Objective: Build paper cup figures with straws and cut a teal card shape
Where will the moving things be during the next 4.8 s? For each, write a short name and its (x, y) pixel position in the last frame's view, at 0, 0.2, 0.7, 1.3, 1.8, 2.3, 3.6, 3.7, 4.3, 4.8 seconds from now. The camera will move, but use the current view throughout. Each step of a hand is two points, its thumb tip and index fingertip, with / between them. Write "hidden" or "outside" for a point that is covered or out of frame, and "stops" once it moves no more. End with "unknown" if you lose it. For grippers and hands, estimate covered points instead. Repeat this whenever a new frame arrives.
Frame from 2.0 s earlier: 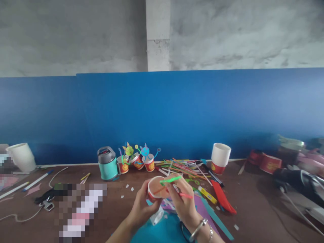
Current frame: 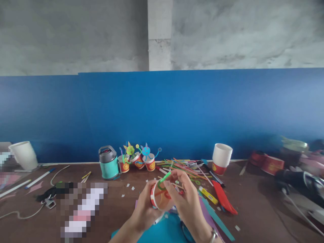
red and white paper cup: (160, 196) (161, 196) (157, 191) (160, 195) (159, 195) (160, 197) (161, 199) (161, 199) (162, 202) (169, 213)
green bendy straw: (165, 178) (161, 183) (158, 188) (161, 190) hidden hidden hidden hidden (156, 196) (166, 198)
red bendy straw: (175, 193) (175, 196) (171, 199) (169, 204) (169, 206) (169, 205) (169, 211) (169, 211) (170, 207) (181, 223)
left hand: (169, 207)/(160, 183) (169, 209)/(162, 183) (166, 204)/(160, 182) (166, 208)/(161, 185) (166, 207)/(161, 186) (168, 212)/(163, 189) (166, 209)/(165, 192) (165, 208)/(165, 192) (168, 212)/(167, 194) (169, 214)/(171, 199)
right hand: (167, 182)/(167, 177) (166, 185)/(163, 182) (164, 195)/(162, 199) (164, 198)/(162, 205) (165, 195)/(157, 196) (166, 201)/(157, 203) (166, 203)/(159, 211) (166, 202)/(159, 211) (170, 203)/(162, 207) (167, 197)/(163, 200)

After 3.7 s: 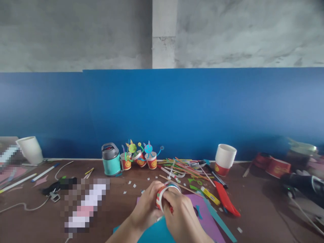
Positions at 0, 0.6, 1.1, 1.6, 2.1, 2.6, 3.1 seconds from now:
red and white paper cup: (163, 198) (163, 200) (171, 211) (174, 212) (167, 205) (165, 191) (164, 198)
green bendy straw: hidden (158, 194) (168, 196) (174, 191) (162, 187) (149, 179) (157, 191)
red bendy straw: (171, 209) (172, 206) (183, 223) (186, 221) (177, 203) (170, 188) hidden
left hand: (167, 207)/(167, 191) (170, 211)/(168, 192) (170, 213)/(173, 198) (171, 220)/(175, 200) (165, 212)/(171, 192) (168, 200)/(164, 181) (169, 206)/(166, 186)
right hand: (168, 201)/(161, 209) (172, 202)/(164, 206) (169, 196)/(165, 199) (174, 176)/(174, 181) (165, 194)/(162, 195) (174, 183)/(169, 178) (173, 199)/(165, 201)

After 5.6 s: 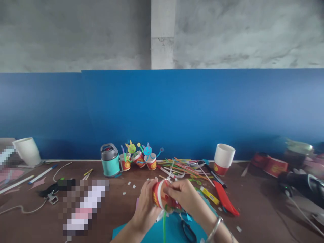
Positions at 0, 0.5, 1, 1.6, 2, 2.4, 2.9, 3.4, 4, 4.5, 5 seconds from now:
red and white paper cup: (162, 194) (164, 197) (163, 196) (164, 196) (164, 195) (163, 194) (158, 187) (158, 188) (165, 196) (154, 182) (157, 186)
green bendy straw: (165, 224) (169, 227) (173, 227) (172, 226) (157, 225) (142, 223) (135, 198) (135, 188) (143, 193) (132, 185) (136, 186)
red bendy straw: (171, 191) (172, 192) (170, 191) (167, 191) (166, 190) (167, 189) (178, 173) (179, 173) (172, 184) (176, 171) (181, 173)
left hand: (160, 196)/(156, 182) (156, 197)/(158, 183) (159, 197)/(161, 184) (160, 197)/(163, 186) unknown
right hand: (163, 189)/(170, 203) (170, 191)/(176, 198) (169, 191)/(168, 199) (169, 191)/(167, 198) (171, 175)/(169, 183) (173, 172)/(173, 181) (172, 170)/(166, 174) (176, 167)/(176, 171) (168, 183)/(166, 181) (176, 171)/(175, 162) (173, 171)/(168, 169)

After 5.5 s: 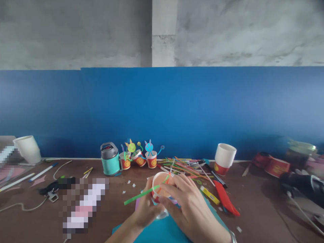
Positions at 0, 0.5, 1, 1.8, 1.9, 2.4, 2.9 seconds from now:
red and white paper cup: (161, 186) (162, 189) (167, 198) (165, 200) (165, 201) (163, 201) (154, 182)
green bendy straw: (143, 194) (144, 190) (147, 196) (155, 204) (155, 205) (152, 206) (136, 184)
red bendy straw: (190, 178) (194, 183) hidden hidden hidden hidden (175, 166)
left hand: (169, 201)/(166, 181) (170, 206)/(166, 181) (175, 212)/(173, 190) unknown
right hand: (165, 196)/(161, 195) (158, 200)/(158, 199) (174, 189)/(168, 182) (171, 201)/(165, 204) (172, 201)/(165, 203) (170, 205)/(164, 208) (181, 173)/(178, 171)

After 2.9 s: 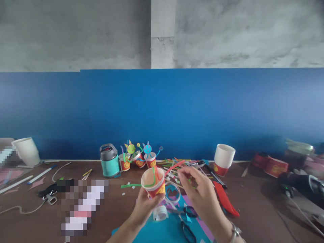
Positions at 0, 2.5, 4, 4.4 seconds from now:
red and white paper cup: (154, 183) (159, 188) (165, 184) (158, 197)
green bendy straw: (136, 186) (144, 203) (143, 177) (135, 182)
red bendy straw: (174, 167) hidden (185, 171) (177, 178)
left hand: (164, 193)/(162, 183) (166, 201)/(162, 179) (157, 188)/(158, 171) (155, 176)/(155, 178)
right hand: (180, 173)/(177, 172) (155, 205)/(156, 189) (159, 188)/(160, 180) (153, 200)/(153, 191)

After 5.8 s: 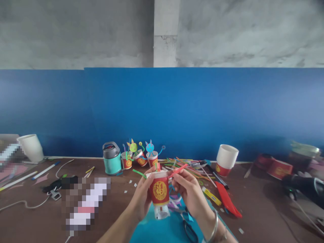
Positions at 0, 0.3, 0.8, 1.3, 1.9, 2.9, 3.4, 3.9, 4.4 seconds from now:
red and white paper cup: (159, 189) (162, 193) (160, 191) (163, 196) (162, 187) (161, 183) (160, 183) (162, 186) (162, 187)
green bendy straw: (140, 173) (142, 173) (142, 172) (147, 173) (140, 175) (142, 183) (149, 188) (152, 196) (146, 185)
red bendy straw: (177, 171) (174, 169) (178, 172) (170, 181) (179, 166) (179, 169) (180, 172) (179, 177) (168, 184)
left hand: (154, 174)/(155, 166) (158, 179)/(157, 166) (158, 180)/(156, 166) (163, 188)/(161, 169) (149, 172)/(156, 166) (160, 193)/(159, 169) (168, 190)/(163, 173) (164, 194)/(159, 175) (173, 201)/(167, 180)
right hand: (175, 173)/(174, 176) (176, 171)/(176, 179) (177, 170)/(175, 178) (171, 176)/(171, 184) (159, 197)/(161, 179) unknown

